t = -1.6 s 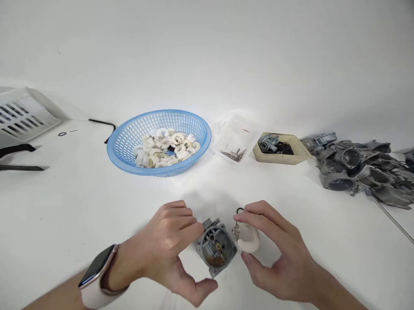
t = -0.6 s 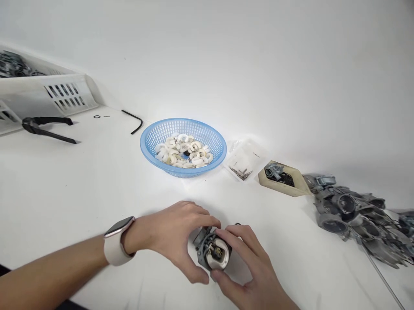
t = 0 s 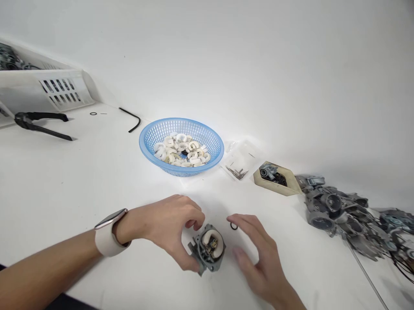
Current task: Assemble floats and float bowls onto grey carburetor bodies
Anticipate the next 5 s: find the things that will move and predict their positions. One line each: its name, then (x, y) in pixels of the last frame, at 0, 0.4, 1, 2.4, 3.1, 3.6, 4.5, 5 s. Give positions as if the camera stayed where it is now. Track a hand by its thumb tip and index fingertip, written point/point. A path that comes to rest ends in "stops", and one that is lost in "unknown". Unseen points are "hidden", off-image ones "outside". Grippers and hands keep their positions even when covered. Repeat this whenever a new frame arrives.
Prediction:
grey carburetor body: (208, 249) (210, 249) (211, 251) (211, 252) (205, 252) (197, 264) (210, 254) (205, 255)
black plastic float: (184, 153) (184, 153) (184, 153) (184, 153) (183, 154) (215, 135) (210, 243) (211, 236)
left hand: (195, 273)/(194, 233) (202, 276)/(223, 222) (208, 287)/(222, 233) (211, 272)/(212, 240) (217, 261)/(211, 235) (184, 154)/(183, 130) (205, 258)/(216, 233) (208, 256)/(224, 235)
right hand: (237, 242)/(228, 220) (247, 207)/(244, 200) (230, 175)/(232, 170) (189, 139)/(189, 141) (180, 158)/(183, 153) (214, 140)/(216, 146) (250, 170)/(251, 170) (233, 174)/(235, 170)

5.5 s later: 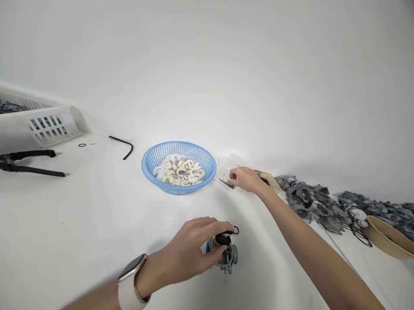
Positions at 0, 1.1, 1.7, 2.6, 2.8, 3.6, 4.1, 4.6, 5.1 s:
grey carburetor body: (223, 254) (228, 248) (230, 248) (229, 247) (229, 247) (226, 248) stops
black plastic float: (224, 238) (221, 247) stops
left hand: (222, 242)/(235, 231) (219, 254)/(227, 242) (222, 253)/(231, 238) (219, 253)/(231, 238) (219, 251)/(232, 236) (220, 257)/(230, 235) (221, 252)/(231, 240) stops
right hand: (229, 181)/(232, 180) (234, 231)/(230, 228) (231, 235)/(230, 234) (232, 234)/(228, 235) (232, 235)/(228, 237) (236, 250)/(229, 238) (235, 257)/(230, 243) stops

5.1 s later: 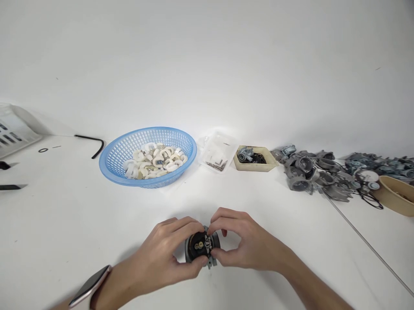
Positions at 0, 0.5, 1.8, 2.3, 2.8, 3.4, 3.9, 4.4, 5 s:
grey carburetor body: (203, 247) (203, 247) (247, 231) outside outside stops
black plastic float: (198, 246) (198, 246) (250, 229) outside outside stops
blue-grey carburetor body: (246, 155) (246, 155) (246, 155) (246, 155) (246, 155) (246, 155) (246, 155) (245, 154) (229, 198)
left hand: (198, 249)/(206, 237) (198, 251)/(205, 235) (185, 208)/(191, 200) unknown
right hand: (218, 253)/(210, 242) (217, 254)/(208, 239) (257, 257)/(244, 218) outside outside (216, 168)/(208, 154) (232, 152)/(235, 149) (241, 153)/(244, 150) (234, 206)/(237, 179)

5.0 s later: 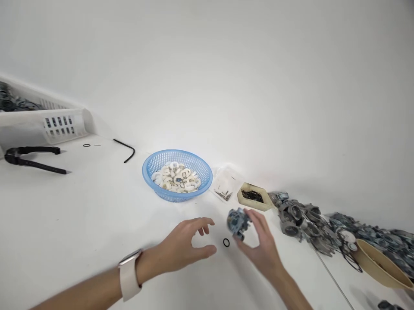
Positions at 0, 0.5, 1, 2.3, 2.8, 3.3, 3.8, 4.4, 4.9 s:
blue-grey carburetor body: (238, 222) (212, 242) (204, 258) (205, 262) (204, 266) (200, 272) stops
left hand: (212, 250)/(213, 226) (213, 261)/(213, 245) (197, 275)/(201, 259) (203, 271)/(216, 260) (205, 280)/(216, 257) (193, 283)/(215, 245) (192, 283)/(209, 247) (191, 282)/(210, 245) (197, 295)/(210, 246)
right hand: (239, 232)/(246, 208) (213, 260)/(225, 232) (219, 261)/(215, 245) (216, 259)/(220, 270) (216, 259)/(217, 269) (229, 250)/(226, 251) (292, 234)/(293, 220) (292, 239)/(287, 224) (281, 225)/(289, 225)

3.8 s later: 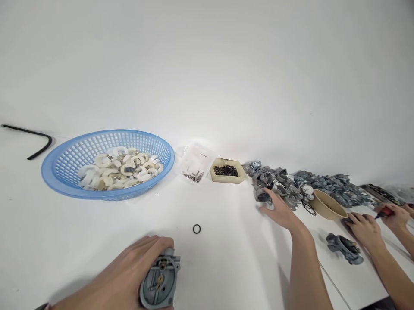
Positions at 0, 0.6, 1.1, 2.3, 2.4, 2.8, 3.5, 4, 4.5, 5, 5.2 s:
blue-grey carburetor body: (160, 281) (160, 280) (163, 278) (170, 285) (170, 286) (166, 292) (167, 288) (175, 284) (175, 284) (174, 282) (174, 280)
grey metal float bowl: (263, 196) (259, 202) (255, 204) (183, 255) (186, 255) (193, 243) (189, 248) (192, 252) (196, 256) (203, 257) (203, 263)
left hand: (150, 296)/(172, 246) (150, 295)/(171, 244) (157, 309)/(174, 244) outside/(169, 269) outside/(164, 273) outside/(166, 268) outside/(177, 274) (164, 309)/(171, 275) (166, 304)/(175, 284) (161, 297)/(179, 272) (164, 294)/(182, 269)
right hand: (263, 202)/(264, 188) (263, 208)/(259, 194) (252, 198)/(260, 197) (188, 237)/(181, 236) (189, 231)/(183, 234) (188, 231)/(182, 221) (187, 230)/(176, 228) (188, 240)/(178, 238) (193, 246)/(184, 248) (196, 247)/(188, 253) (194, 251)/(188, 260)

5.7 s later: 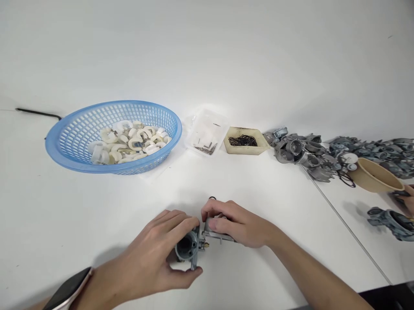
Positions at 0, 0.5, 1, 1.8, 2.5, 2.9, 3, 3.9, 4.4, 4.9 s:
blue-grey carburetor body: (190, 246) (190, 247) (190, 243) (201, 247) (204, 245) (204, 245) (202, 246) (203, 246) (202, 244) (199, 241)
grey metal float bowl: (219, 231) (223, 233) (226, 235) (227, 242) (226, 247) (225, 247) (225, 248) (226, 251) (221, 242) (224, 243)
left hand: (190, 263)/(202, 228) (192, 253)/(204, 234) (194, 252)/(203, 218) (215, 245)/(215, 224) (196, 239)/(215, 234) (194, 241)/(211, 239) (194, 241)/(209, 240) (194, 242)/(208, 245) (194, 238)/(211, 232) (195, 235)/(207, 233)
right hand: (208, 223)/(205, 225) (210, 221)/(204, 237) (209, 223)/(212, 238) (211, 225)/(215, 241) (212, 232)/(226, 244) (211, 232)/(226, 244) (211, 233)/(226, 245) (212, 235)/(228, 248) (210, 233)/(214, 246) (210, 221)/(210, 240)

